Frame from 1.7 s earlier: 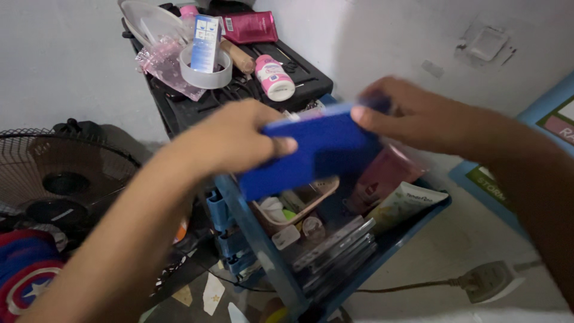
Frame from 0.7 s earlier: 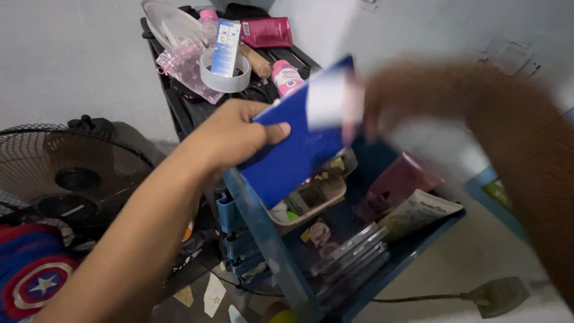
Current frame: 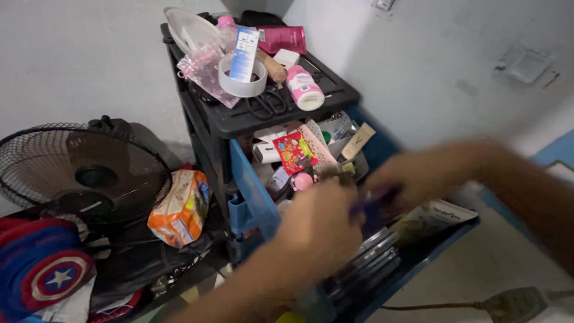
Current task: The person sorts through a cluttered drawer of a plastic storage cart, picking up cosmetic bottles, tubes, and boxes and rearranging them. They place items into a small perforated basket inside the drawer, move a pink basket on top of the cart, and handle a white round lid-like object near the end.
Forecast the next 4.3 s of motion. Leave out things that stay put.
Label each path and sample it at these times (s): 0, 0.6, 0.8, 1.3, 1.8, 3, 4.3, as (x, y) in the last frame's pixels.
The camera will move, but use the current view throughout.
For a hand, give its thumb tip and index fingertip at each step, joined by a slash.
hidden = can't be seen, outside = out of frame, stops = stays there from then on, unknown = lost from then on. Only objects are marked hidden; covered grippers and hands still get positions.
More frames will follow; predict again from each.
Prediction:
flat blue case: (375, 208) (354, 231) (354, 231) (354, 231) (354, 231) (354, 231) (365, 231)
pink and white bottle: (304, 88) (304, 88) (304, 87) (349, 84) hidden hidden (374, 189)
left hand: (358, 220)/(352, 208) (332, 240)/(331, 236) (332, 152)/(333, 152) (337, 118)/(326, 95) (354, 186)/(358, 183) (344, 176)/(340, 182) (332, 268)/(317, 241)
right hand: (393, 216)/(360, 208) (345, 177)/(337, 172) (307, 83)/(320, 69) (335, 89)/(336, 76) (377, 191)/(371, 182) (365, 185)/(367, 190) (371, 242)/(347, 229)

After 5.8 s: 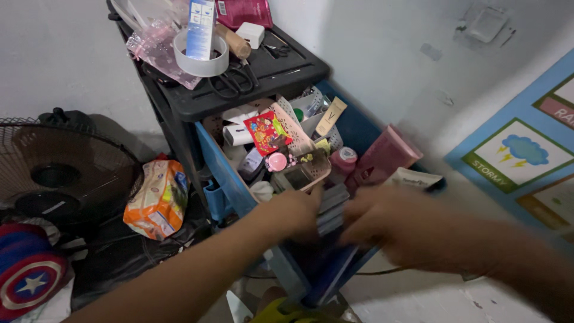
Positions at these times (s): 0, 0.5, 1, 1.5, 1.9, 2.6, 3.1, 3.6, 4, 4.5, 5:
flat blue case: (334, 267) (346, 259) stops
stack of clear plastic cases: (330, 210) (329, 208) (333, 230) (327, 237) stops
large black-handled scissors: (231, 80) (231, 80) (231, 80) (231, 80) (231, 77) (233, 72) (285, 84) (362, 101) (277, 150) (271, 187) (271, 187)
white tape roll: (201, 57) (201, 57) (201, 57) (201, 57) (201, 57) (198, 44) (196, 45) (201, 49) stops
left hand: (313, 238)/(313, 185) (308, 231)/(307, 208) (331, 266)/(311, 220) (308, 162)/(315, 155) (220, 78)/(217, 81) (215, 70)/(208, 58) (213, 74)/(211, 63) (217, 75)/(219, 68) (217, 76)/(220, 73) (255, 120)/(265, 122) (263, 171)/(264, 152)
right hand: (387, 245)/(349, 246) (371, 227)/(353, 230) (348, 228)/(358, 230) (277, 81)/(276, 87) (228, 74)/(244, 54) (243, 93)/(260, 85) (320, 82)/(315, 79) (390, 83)/(385, 73) (308, 147)/(304, 143) (281, 168)/(272, 158) (296, 163)/(285, 153)

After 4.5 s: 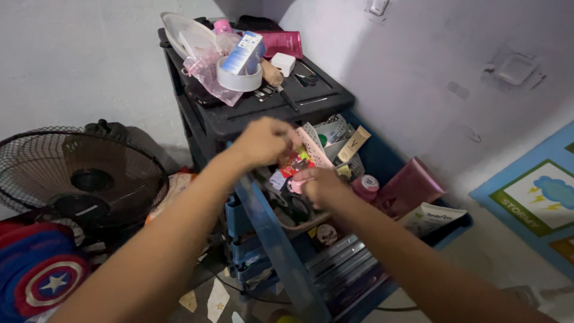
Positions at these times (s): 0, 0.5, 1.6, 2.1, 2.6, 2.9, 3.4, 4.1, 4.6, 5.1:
small purple bottle: (277, 180) hidden (301, 141) (373, 195) hidden hidden hidden hidden (386, 216) (386, 216)
small bottle with round pink cap: (295, 186) (304, 183) (330, 144) hidden hidden hidden hidden hidden hidden hidden
crumpled white tissue: (283, 133) (283, 133) (283, 133) (283, 133) (283, 133) (283, 133) (283, 133) (296, 144) (302, 128) hidden
white rectangular power bank: (285, 148) (285, 148) (285, 148) (285, 148) (285, 148) (285, 148) (285, 148) (285, 148) (285, 148) (281, 165)
left hand: (286, 140)/(294, 143) (286, 189)/(288, 170) (307, 139)/(307, 132) (375, 207)/(374, 187) (382, 212)/(381, 196) (378, 214)/(369, 191) (380, 221)/(382, 222) (281, 174)/(272, 152) (299, 121)/(303, 123) (142, 160)/(120, 151)
right hand: (304, 187)/(296, 177) (319, 184)/(309, 173) (340, 139)/(341, 148) (387, 200)/(385, 197) (387, 212)/(384, 200) (403, 208)/(398, 206) (387, 200)/(391, 202) (306, 161)/(298, 143) (303, 143)/(298, 136) (287, 174)/(272, 158)

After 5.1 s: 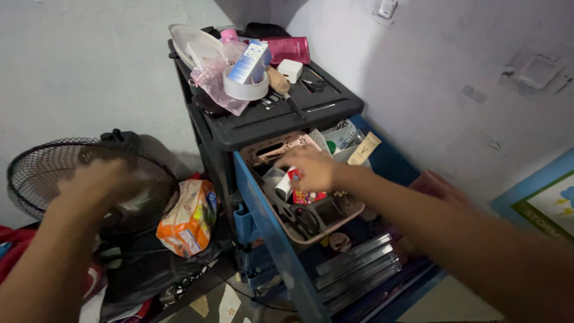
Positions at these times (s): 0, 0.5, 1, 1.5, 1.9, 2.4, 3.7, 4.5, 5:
white rectangular power bank: (287, 184) (299, 174) (338, 156) (320, 191) (305, 198) (313, 195) (313, 193) (337, 147) (309, 176)
red snack packet: (307, 190) (311, 192) (324, 179) (317, 201) (312, 219) stops
left hand: (154, 173)/(134, 164) (268, 156)/(267, 153) (295, 228)/(289, 210) (287, 169)/(285, 146) (295, 173)/(296, 157) (343, 163)/(350, 163) (311, 202)/(299, 182) (315, 153)/(319, 148) (306, 225)/(305, 206)
right hand: (297, 186)/(282, 169) (308, 187)/(303, 167) (335, 172)/(336, 152) (322, 193)/(321, 178) (328, 194)/(322, 184) (367, 131)/(366, 135) (385, 209)/(390, 201) (359, 143)/(359, 134) (323, 200)/(325, 180)

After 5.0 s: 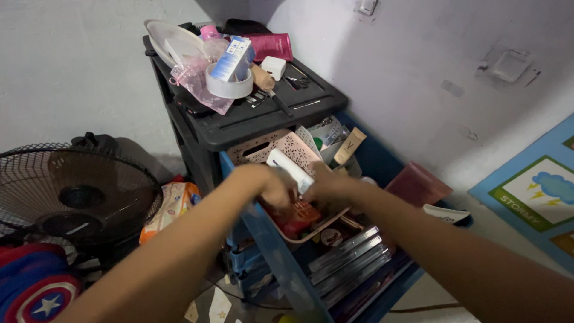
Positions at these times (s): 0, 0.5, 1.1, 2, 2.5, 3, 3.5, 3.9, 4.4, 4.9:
red snack packet: (298, 217) (290, 208) (299, 204) stops
beige cosmetic bottle: (262, 78) (262, 78) (249, 67) (398, 140) (422, 196) (426, 205) (434, 201) (421, 210) (407, 219) (409, 217)
left hand: (290, 220)/(288, 202) (278, 176)/(284, 169) (234, 71)/(230, 69) (391, 160)/(382, 154) (384, 222)/(375, 221) (377, 231)/(374, 223) (390, 221)/(390, 213) (378, 221)/(376, 220) (374, 226)/(372, 223) (378, 231)/(380, 220)
right hand: (306, 195)/(307, 175) (300, 204)/(295, 185) (247, 72)/(258, 67) (398, 129)/(398, 119) (426, 189)/(413, 179) (431, 202)/(422, 187) (432, 203)/(423, 195) (410, 224)/(404, 210) (411, 217)/(406, 206) (413, 214)/(404, 203)

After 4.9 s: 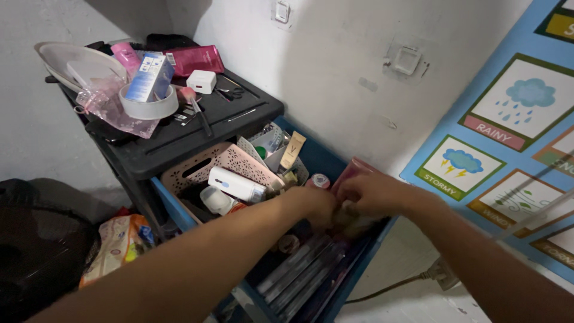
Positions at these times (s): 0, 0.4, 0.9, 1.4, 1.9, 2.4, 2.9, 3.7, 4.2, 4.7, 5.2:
beige cosmetic bottle: (345, 214) (334, 210) stops
makeup brush with pink bristles: (197, 109) (197, 109) (196, 87) (239, 113) (276, 137) hidden hidden (251, 140) (251, 140) hidden hidden
pink tweezers: hidden hidden (179, 102) (177, 103) (175, 105) (172, 106) (172, 104) (172, 100) (184, 103) (252, 105) (256, 109)
small metal scissors: (231, 92) (231, 92) (231, 92) (231, 92) (231, 92) (231, 92) (230, 90) (230, 85) (228, 67) (262, 117) (253, 113)
left hand: (324, 232)/(326, 220) (262, 131)/(264, 126) (177, 103)/(172, 106) (248, 122)/(258, 139) (213, 117)/(226, 120) (158, 111)/(172, 113) (169, 101)/(182, 103) (184, 107)/(189, 110) (196, 102)/(208, 101) (274, 111)/(266, 114) (265, 110)/(263, 132)
right hand: (348, 209)/(341, 200) (274, 138)/(279, 134) (198, 107)/(207, 111) (259, 181)/(257, 175) (273, 140)/(281, 132) (234, 113)/(245, 125) (203, 95)/(203, 94) (232, 93)/(237, 88) (235, 80)/(241, 89) (265, 126)/(271, 142) (264, 125)/(265, 127)

